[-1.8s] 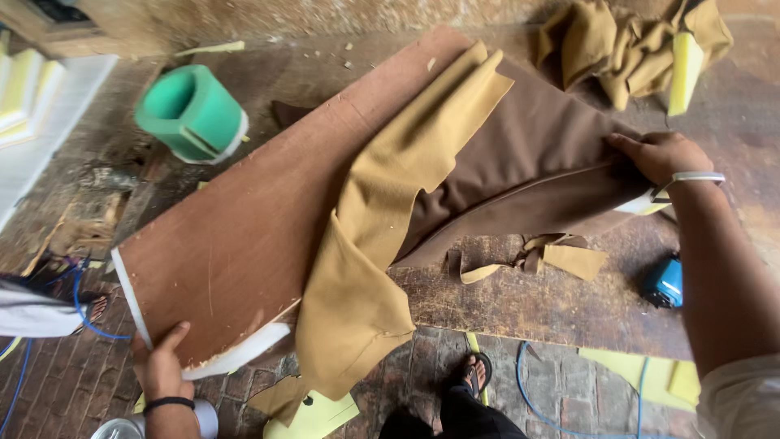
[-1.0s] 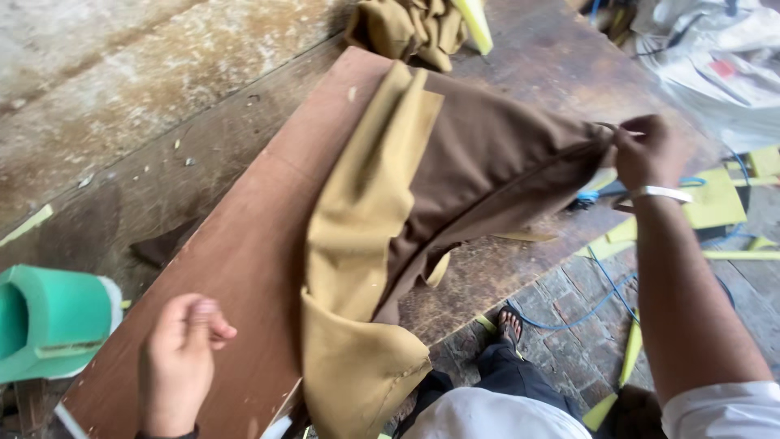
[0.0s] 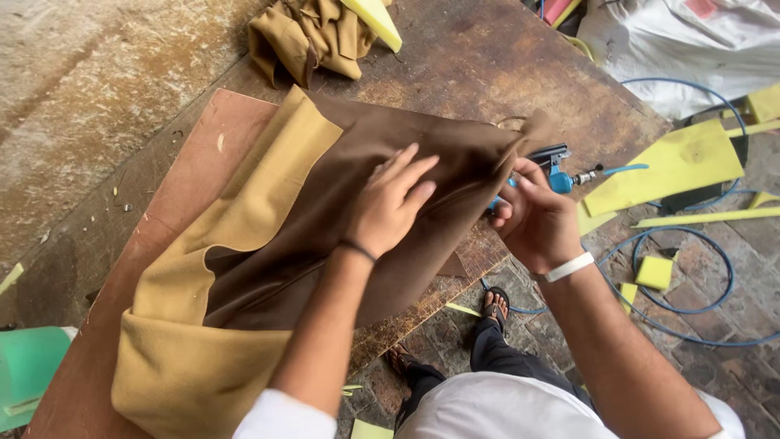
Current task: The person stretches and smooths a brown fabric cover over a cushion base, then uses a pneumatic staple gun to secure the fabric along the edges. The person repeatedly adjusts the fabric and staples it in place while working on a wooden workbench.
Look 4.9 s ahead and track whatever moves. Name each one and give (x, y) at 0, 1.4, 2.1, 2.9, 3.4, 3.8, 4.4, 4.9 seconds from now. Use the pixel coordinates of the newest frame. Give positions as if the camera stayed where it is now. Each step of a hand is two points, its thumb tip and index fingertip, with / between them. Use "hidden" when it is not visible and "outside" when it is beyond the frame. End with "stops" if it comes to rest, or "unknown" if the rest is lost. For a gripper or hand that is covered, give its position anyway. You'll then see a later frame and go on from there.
brown fabric cover with tan backing: (317, 244) (332, 218) (357, 230) (348, 238) (346, 243) (296, 308) (283, 328) (214, 397)
left hand: (429, 189)/(429, 161) (467, 210)/(449, 150) (407, 157)/(374, 120) (351, 146)/(325, 121) (295, 379)/(249, 347) outside outside outside
right hand: (517, 185)/(509, 169) (521, 150)/(523, 133) (534, 146)/(537, 133) (401, 242)/(388, 223) (307, 225)/(300, 180) (295, 220)/(285, 168) (329, 160)/(316, 141) (226, 398)/(200, 376)

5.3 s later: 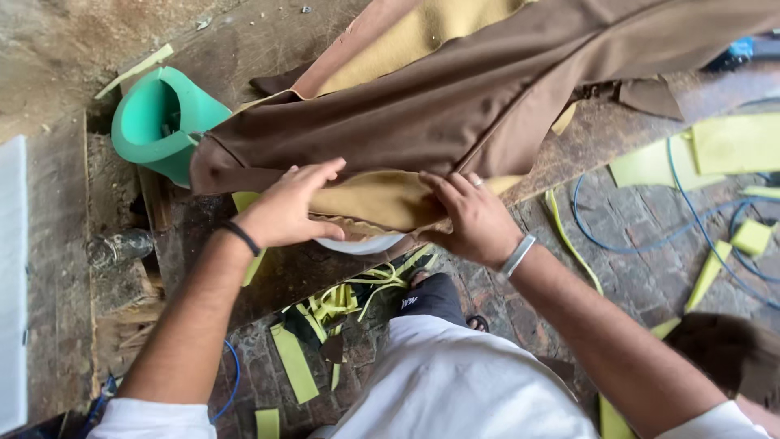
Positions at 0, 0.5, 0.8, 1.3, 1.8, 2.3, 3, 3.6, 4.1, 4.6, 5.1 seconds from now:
brown fabric cover with tan backing: (451, 104) (438, 114) (417, 119) (417, 133) (440, 123) (434, 135) (434, 134) (447, 123) (492, 118) (536, 162) (613, 98)
wooden cushion base: (353, 43) (353, 43) (353, 43) (353, 43) (353, 43) (353, 43) (353, 43) (353, 43) outside (476, 63) (667, 52)
left hand: (341, 229)/(337, 154) (313, 197)/(331, 178) (319, 234)/(319, 211) (331, 241)/(331, 237) (321, 233)/(328, 232) (288, 123)/(279, 127) (277, 118)/(276, 128) (284, 96)/(303, 92) (320, 156)/(331, 153) (440, 271)/(438, 267) (663, 284)/(652, 290)
right hand: (423, 242)/(425, 173) (466, 187)/(460, 179) (458, 227)/(448, 208) (423, 261)/(421, 246) (418, 267)/(420, 257) (460, 231)/(447, 223) (440, 247)/(440, 238) (459, 264)/(485, 252) (435, 235)/(499, 201) (599, 239)/(629, 184) (736, 258)/outside

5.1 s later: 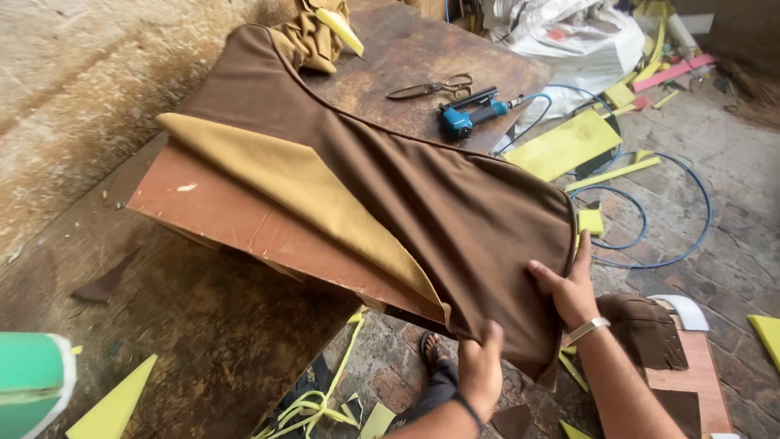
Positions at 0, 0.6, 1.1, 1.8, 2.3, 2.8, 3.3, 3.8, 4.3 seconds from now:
brown fabric cover with tan backing: (378, 195) (391, 194) (352, 203) (347, 196) (328, 241) (356, 193) (370, 158) (362, 172) (348, 178)
wooden cushion base: (256, 232) (295, 215) (316, 303) (268, 232) (257, 256) stops
left hand: (492, 319)/(499, 323) (218, 161)/(174, 170) (155, 314)/(129, 353) (347, 283)/(353, 264) (424, 87)/(416, 75) (439, 110)/(411, 88) (432, 131)/(400, 118) (515, 200)/(480, 158) (476, 165)/(465, 168)
right hand: (533, 265)/(582, 229) (599, 273)/(591, 258) (521, 133)/(506, 146) (464, 110)/(450, 134) (478, 153)/(469, 153) (423, 125)/(416, 135) (437, 107)/(430, 104) (537, 169)/(502, 129) (523, 141)/(517, 136)

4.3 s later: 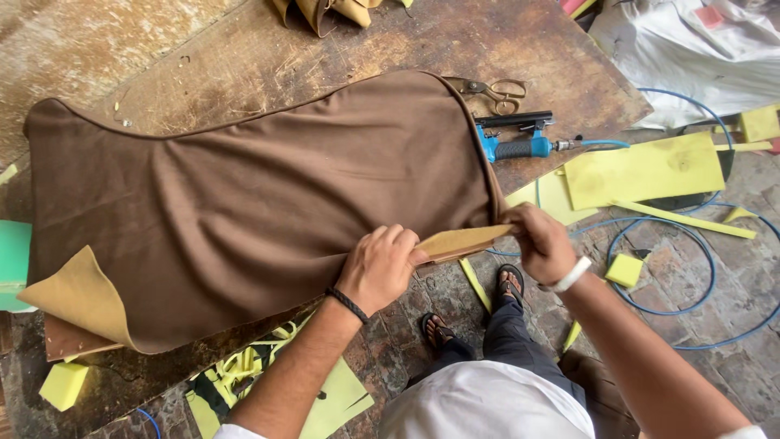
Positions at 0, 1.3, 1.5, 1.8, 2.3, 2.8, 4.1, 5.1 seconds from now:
brown fabric cover with tan backing: (256, 213) (269, 210) (271, 219) (260, 236) (292, 228) (297, 264) (305, 275) (323, 288)
wooden cushion base: (76, 339) (76, 339) (76, 339) (76, 339) (60, 324) (301, 286) (339, 227) (339, 227)
blue pneumatic staple gun: (512, 140) (512, 140) (512, 140) (512, 140) (498, 169) (526, 126) (526, 126) (477, 157)
left hand: (425, 249)/(411, 248) (420, 275)/(412, 272) (420, 271)/(419, 277) (447, 311)/(413, 302) (487, 262)/(428, 223) (477, 399)/(410, 347) (386, 246)/(317, 268) (378, 249)/(316, 265)
right hand: (513, 227)/(506, 221) (503, 256)/(517, 246) (510, 258)/(519, 250) (502, 286)/(518, 273) (467, 167)/(461, 171) (475, 259)/(419, 210) (443, 200)/(440, 199) (455, 232)/(446, 240)

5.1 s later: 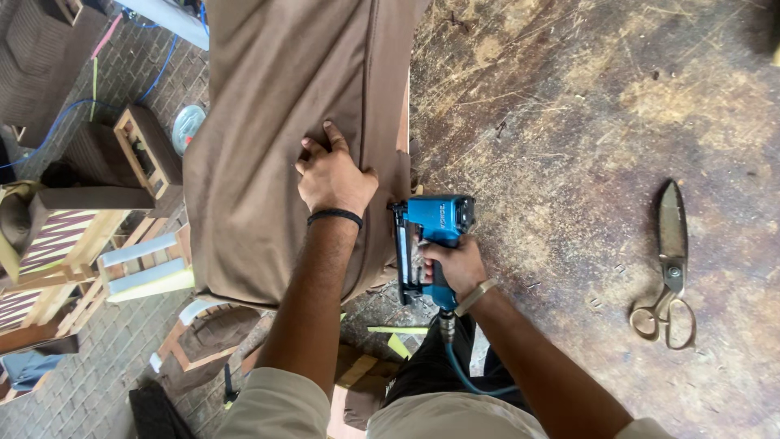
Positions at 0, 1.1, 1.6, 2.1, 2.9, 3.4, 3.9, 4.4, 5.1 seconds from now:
brown fabric cover with tan backing: (299, 134) (293, 131) (318, 112) (344, 90) (392, 27) (413, 4) outside outside (365, 3)
wooden cushion base: (402, 128) (402, 128) outside outside outside outside stops
blue pneumatic staple gun: (433, 244) (533, 249) (756, 253) stops
left hand: (368, 174)/(323, 121) (369, 160)/(339, 119) (325, 133)/(330, 90) (287, 82)/(299, 82) (348, 97)/(376, 64) (335, 127)/(352, 135) (349, 111)/(352, 117) (361, 124)/(367, 122) (351, 125)/(341, 121)
right hand: (418, 250)/(415, 243) (514, 275)/(543, 237) (437, 276)/(456, 248) (392, 245)/(435, 219) (629, 199)/(607, 179) (585, 230)/(600, 224) (590, 220)/(610, 217) (385, 268)/(402, 247) (419, 269)/(423, 281)

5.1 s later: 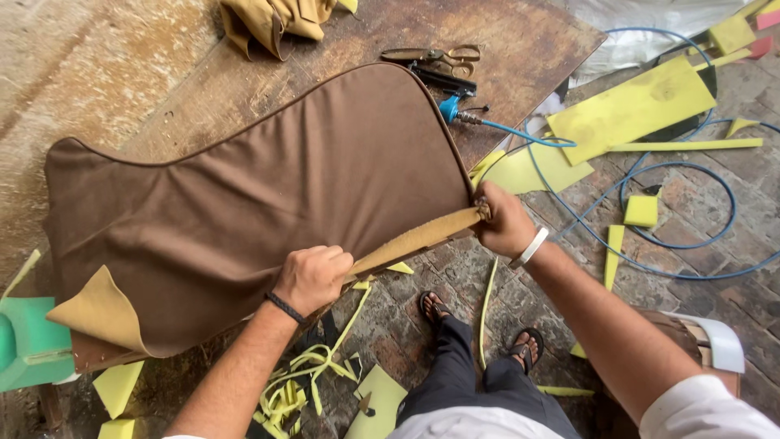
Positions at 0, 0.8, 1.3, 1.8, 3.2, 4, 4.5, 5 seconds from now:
brown fabric cover with tan backing: (256, 219) (240, 206) (255, 202) (268, 199) (271, 191) (280, 200) (276, 200) (253, 214)
blue pneumatic staple gun: (445, 95) (445, 95) (445, 95) (445, 95) (471, 106) (485, 227) (473, 243) (472, 208)
left hand: (341, 266)/(337, 271) (336, 250)/(330, 262) (471, 134)/(472, 89) (462, 190)/(471, 134) (460, 198)/(467, 138) (440, 202)/(457, 136) (413, 204)/(434, 151) (377, 209)/(360, 164)
right hand: (470, 223)/(478, 206) (471, 190)/(477, 184) (469, 193)/(479, 187) (476, 218)/(470, 198) (467, 118)/(485, 102) (473, 248)/(481, 237) (462, 260)/(469, 252) (461, 258)/(481, 199)

